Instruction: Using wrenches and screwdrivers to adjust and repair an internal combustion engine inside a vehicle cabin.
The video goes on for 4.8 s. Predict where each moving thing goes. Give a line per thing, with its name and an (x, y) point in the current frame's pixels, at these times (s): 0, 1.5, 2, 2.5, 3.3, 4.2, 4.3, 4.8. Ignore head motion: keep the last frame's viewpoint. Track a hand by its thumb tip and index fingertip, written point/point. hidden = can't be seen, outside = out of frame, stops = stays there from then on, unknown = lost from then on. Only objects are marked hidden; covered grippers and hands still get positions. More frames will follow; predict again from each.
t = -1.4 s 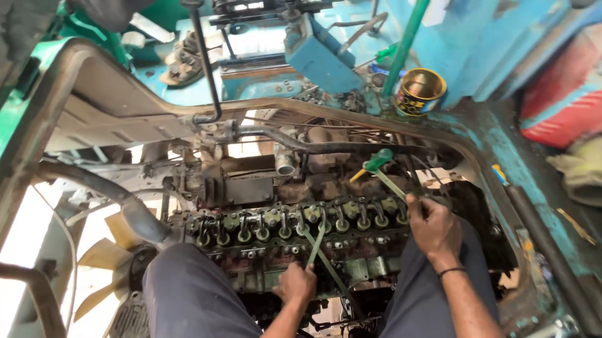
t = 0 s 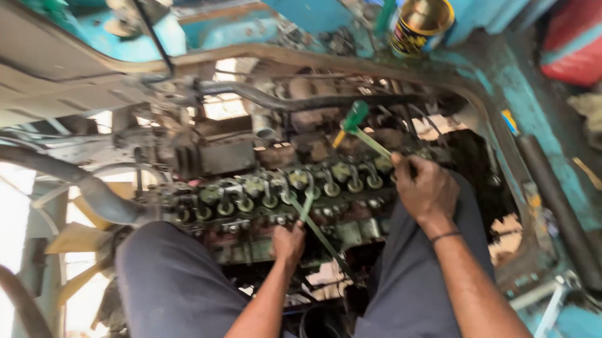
green-handled screwdriver with yellow shaft: (350, 124) hidden hidden (365, 121) (362, 119) (364, 119) (363, 118) (353, 122)
long thin feeler gauge strip: (305, 210) (282, 252) (282, 252) (282, 252) (305, 220) (302, 214) stops
left hand: (300, 224)/(292, 235) (218, 317)/(221, 311) (227, 316)/(227, 309) (235, 320)/(232, 316) (297, 241)/(290, 246) (299, 227)/(296, 229) stops

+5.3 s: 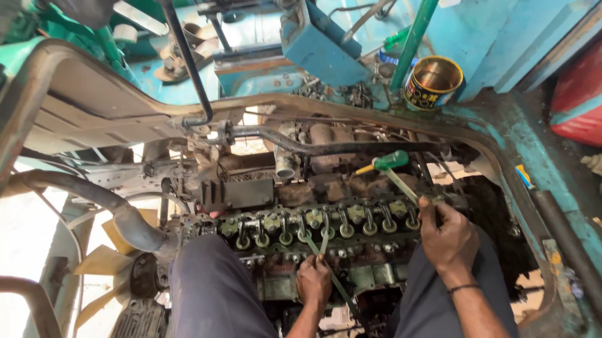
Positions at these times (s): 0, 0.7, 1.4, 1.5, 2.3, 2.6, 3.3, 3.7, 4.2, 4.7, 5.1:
green-handled screwdriver with yellow shaft: (382, 163) (370, 171) (370, 175) (371, 178) (369, 174) (320, 184) (193, 264) (152, 285) (168, 278) (161, 274) (154, 278)
steel ring spanner: (406, 191) (398, 196) (399, 201) (398, 202) (397, 199) (351, 212) (245, 306) (223, 324) (234, 320) (232, 312) (230, 314)
long thin feeler gauge strip: (324, 246) (324, 245) (327, 245) (329, 246) (323, 248) (316, 273) stops
long thin feeler gauge strip: (336, 281) (336, 281) (336, 281) (336, 281) (336, 281) (336, 281) (336, 281) (323, 267) (318, 264) (338, 271) (340, 279)
left hand: (320, 257)/(317, 257) (322, 250)/(321, 255) (325, 253)/(324, 254) (325, 253)/(325, 255) (321, 252)/(317, 253) (312, 226)/(290, 210) (202, 250)/(209, 245) (161, 267)/(167, 261) (176, 264)/(182, 258) (169, 259)/(174, 253) (160, 261)/(167, 255)
right hand: (420, 198)/(423, 218) (411, 204)/(419, 222) (413, 208)/(421, 224) (411, 210)/(418, 231) (411, 206)/(419, 223) (368, 228)/(371, 232) (332, 249)/(335, 253) (340, 275)/(345, 296) (331, 269)/(334, 281) (356, 279)/(359, 289) (357, 302)/(353, 301)

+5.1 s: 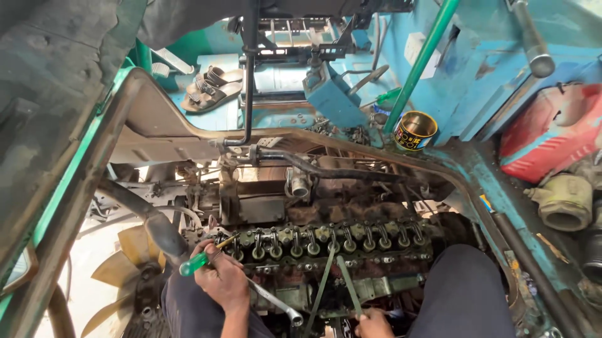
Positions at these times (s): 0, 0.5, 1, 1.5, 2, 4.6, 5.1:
green-handled screwdriver with yellow shaft: (204, 257) (177, 275) (192, 266) (184, 267) (208, 251) hidden (219, 260)
steel ring spanner: (264, 294) (250, 299) (259, 297) (233, 296) hidden hidden hidden
long thin feeler gauge strip: (350, 286) (352, 287) (358, 289) (461, 222) (452, 246) (447, 243) (442, 237)
left hand: (211, 243)/(214, 240) (175, 259)/(186, 254) (189, 252)/(201, 246) (181, 265)/(191, 251) (208, 243)/(228, 267) unknown
right hand: (362, 315)/(358, 314) (347, 320)/(330, 315) (341, 297)/(336, 294) (475, 192)/(469, 187) (458, 258)/(462, 262) (450, 252)/(458, 267) (445, 249)/(452, 263)

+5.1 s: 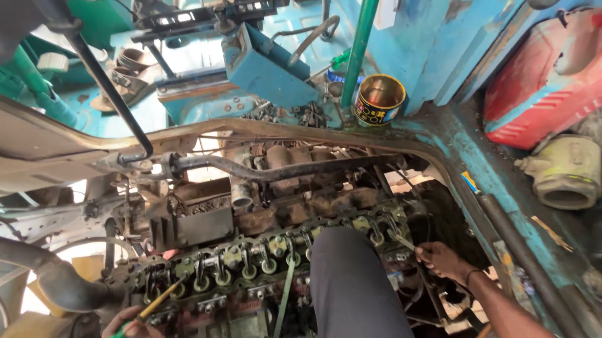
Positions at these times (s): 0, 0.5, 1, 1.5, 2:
green-handled screwdriver with yellow shaft: (143, 315) (146, 308) (155, 305) (152, 309) (158, 302)
long thin feeler gauge strip: (406, 243) (418, 252) (412, 245) (412, 245) (413, 251)
left hand: outside/(136, 325) (136, 313)/(147, 292) (151, 310)/(156, 290) (142, 310)/(158, 294) (149, 298)/(168, 310)

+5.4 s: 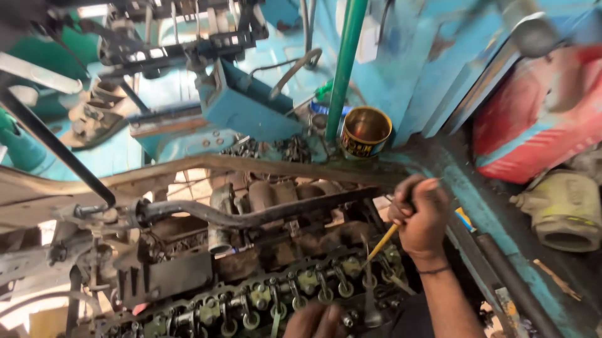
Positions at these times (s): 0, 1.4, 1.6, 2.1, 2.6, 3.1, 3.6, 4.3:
green-handled screwdriver with yellow shaft: (393, 230) (429, 212) (428, 209) (422, 211) (418, 212) (419, 217) stops
left hand: (336, 291)/(334, 289) (341, 248)/(343, 243) (339, 247)/(344, 244) (333, 245)/(348, 245) (339, 253)/(343, 253) (336, 249)/(327, 260) (318, 242)/(317, 249) (316, 252)/(312, 260)
right hand: (423, 187)/(398, 203) (464, 186)/(434, 195) (471, 189)/(436, 196) (472, 195)/(432, 198) (463, 188)/(428, 202) (447, 188)/(438, 208) (440, 191)/(434, 212) (452, 197)/(443, 215)

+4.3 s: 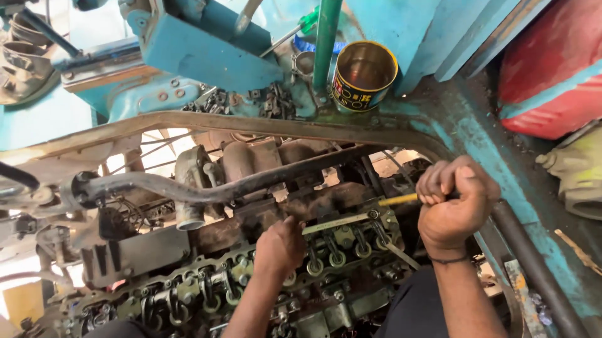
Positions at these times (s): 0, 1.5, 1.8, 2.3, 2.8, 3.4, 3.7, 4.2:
steel ring spanner: (323, 225) (318, 230) (323, 238) (334, 235) (335, 232) (342, 233) (355, 250) (351, 246)
left hand: (299, 223)/(296, 231) (303, 227)/(297, 236) (305, 237)/(302, 252) (324, 239)/(315, 251) (326, 234)/(320, 244) (330, 236)/(322, 248) (340, 259)/(340, 268) (341, 257)/(336, 277)
right hand: (461, 169)/(447, 190) (326, 185)/(330, 208) (336, 221)/(337, 235) (473, 159)/(446, 185) (479, 150)/(451, 178) (475, 149)/(448, 176) (474, 154)/(450, 180) (472, 149)/(451, 178)

